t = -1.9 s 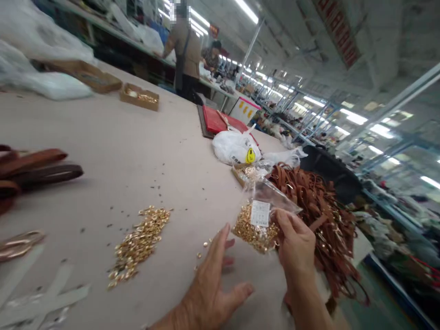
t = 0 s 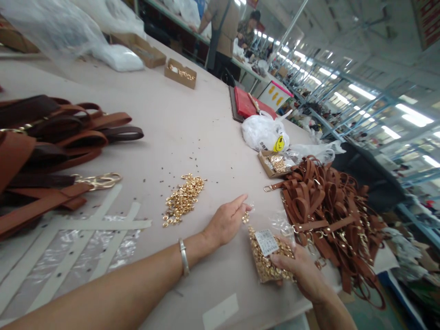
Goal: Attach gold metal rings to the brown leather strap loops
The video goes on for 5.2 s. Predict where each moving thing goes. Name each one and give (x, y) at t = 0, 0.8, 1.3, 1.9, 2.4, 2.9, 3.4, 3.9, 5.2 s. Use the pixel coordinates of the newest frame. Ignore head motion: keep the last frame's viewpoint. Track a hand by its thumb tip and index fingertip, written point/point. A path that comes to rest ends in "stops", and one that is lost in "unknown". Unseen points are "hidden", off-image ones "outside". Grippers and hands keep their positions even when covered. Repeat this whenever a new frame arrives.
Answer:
clear plastic bag of gold rivet caps: (269, 249) (266, 252) (267, 252) (271, 254) (260, 261) (263, 260) (273, 259) (276, 242) (276, 166)
left hand: (247, 204)/(248, 195) (244, 205)/(247, 193) (244, 205)/(247, 193) (243, 205)/(246, 193) (245, 206)/(252, 200) (245, 205)/(249, 197) (245, 204)/(245, 193) (248, 201)/(244, 192) (235, 187)/(239, 186)
right hand: (273, 257)/(263, 238) (270, 255)/(259, 237) (270, 255)/(260, 237) (274, 256)/(264, 240) (249, 240)/(246, 221) (265, 253)/(260, 235) (279, 269)/(272, 246) (287, 256)/(280, 228) (281, 175)/(289, 168)

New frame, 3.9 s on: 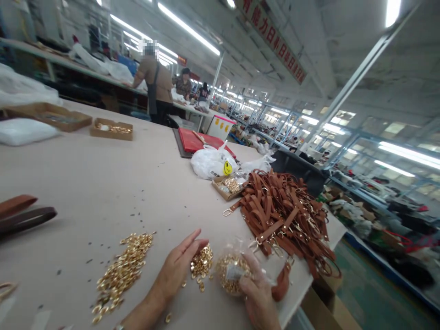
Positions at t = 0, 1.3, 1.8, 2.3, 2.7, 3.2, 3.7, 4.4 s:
clear plastic bag of gold rivet caps: (235, 270) (225, 192) stops
left hand: (199, 239)/(199, 231) (183, 231)/(193, 226) (189, 283)/(200, 259) unknown
right hand: (243, 280)/(237, 252) (230, 200)/(235, 190) unknown

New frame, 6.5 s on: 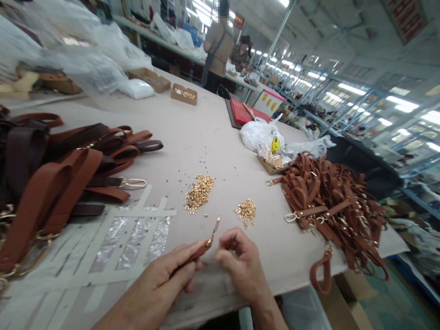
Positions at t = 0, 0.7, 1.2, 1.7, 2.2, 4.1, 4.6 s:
brown leather strap loop with gold clasp: (192, 256) (176, 281) (183, 256) (176, 255) (176, 257) hidden hidden
brown leather strap loop with gold clasp: hidden hidden outside outside outside outside (19, 257)
left hand: (198, 262)/(206, 244) (201, 255)/(201, 258) (196, 248)/(201, 250) (188, 250)/(196, 250) (187, 251)/(197, 251) (31, 258)/(28, 246) (80, 266)/(101, 249)
right hand: (218, 251)/(224, 247) (256, 223)/(251, 220) (208, 256)/(205, 258) (204, 253)/(194, 261) (201, 251)/(201, 257) (214, 222)/(207, 218) (202, 223)/(203, 228)

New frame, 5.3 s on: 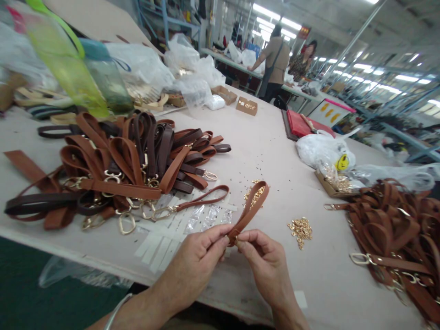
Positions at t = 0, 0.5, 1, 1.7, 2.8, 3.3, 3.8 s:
brown leather strap loop with gold clasp: (247, 214) (254, 222) (265, 228) (252, 223) (265, 224) (273, 228) hidden
left hand: (230, 237)/(238, 225) (234, 255)/(240, 240) (247, 251)/(245, 236) (240, 248)/(234, 243) (236, 248)/(246, 250) (239, 247)/(249, 245) (186, 208)/(188, 207)
right hand: (239, 241)/(237, 243) (241, 247)/(249, 249) (293, 240)/(289, 235) (296, 233)/(289, 229) (252, 252)/(248, 255) (260, 248)/(273, 239) (358, 244)/(360, 236)

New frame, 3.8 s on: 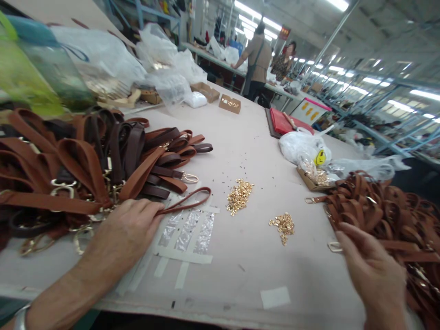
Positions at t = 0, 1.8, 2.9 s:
brown leather strap loop with gold clasp: (184, 203) (242, 237) (234, 223)
left hand: (162, 217)/(165, 214) (223, 263)/(225, 250) (224, 255)/(221, 254)
right hand: (335, 236)/(337, 228) (226, 259)/(240, 250) (273, 224)/(265, 222)

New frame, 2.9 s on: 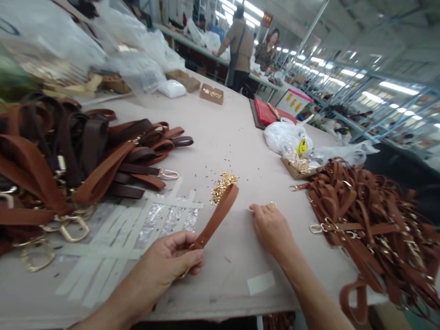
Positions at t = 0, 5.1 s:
brown leather strap loop with gold clasp: (215, 218) (336, 260)
left hand: (205, 252)/(203, 251) (243, 285)/(257, 268)
right hand: (257, 215)/(249, 213) (341, 257)/(335, 253)

